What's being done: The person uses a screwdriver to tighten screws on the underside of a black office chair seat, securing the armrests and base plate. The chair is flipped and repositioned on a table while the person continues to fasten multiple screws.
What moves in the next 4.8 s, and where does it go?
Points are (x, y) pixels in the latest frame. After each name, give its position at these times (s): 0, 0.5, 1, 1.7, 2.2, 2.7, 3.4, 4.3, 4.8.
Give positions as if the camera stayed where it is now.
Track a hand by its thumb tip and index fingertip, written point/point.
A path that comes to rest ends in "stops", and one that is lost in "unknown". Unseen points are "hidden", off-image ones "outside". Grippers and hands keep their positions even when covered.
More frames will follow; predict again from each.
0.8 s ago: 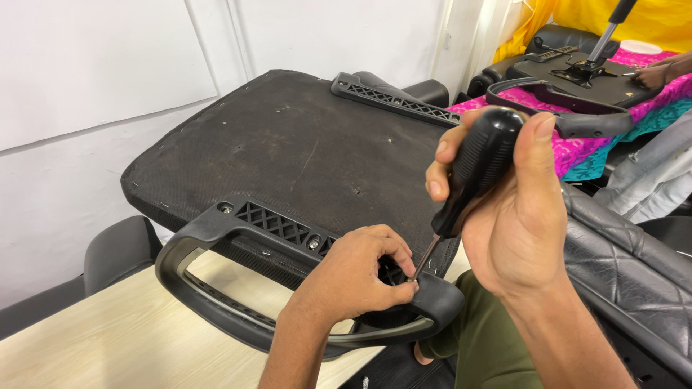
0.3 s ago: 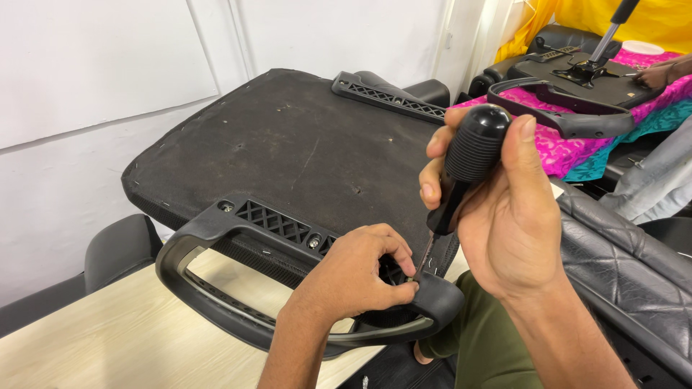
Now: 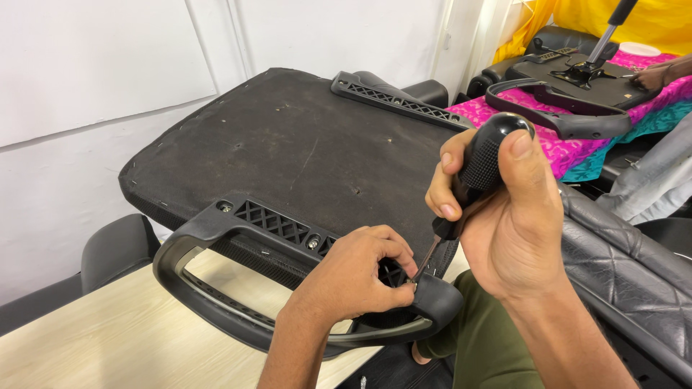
black-handled screwdriver: (471, 186) (470, 186) (475, 182) (494, 185) (498, 182) (485, 187) (502, 197) (477, 193) (478, 191)
right hand: (548, 122)/(477, 157) (566, 121)/(460, 150) (568, 119)/(467, 126) (606, 120)/(501, 132) (608, 129)/(504, 136) (578, 135)/(494, 154) (607, 160)/(520, 156) (587, 141)/(481, 175) (597, 134)/(478, 154)

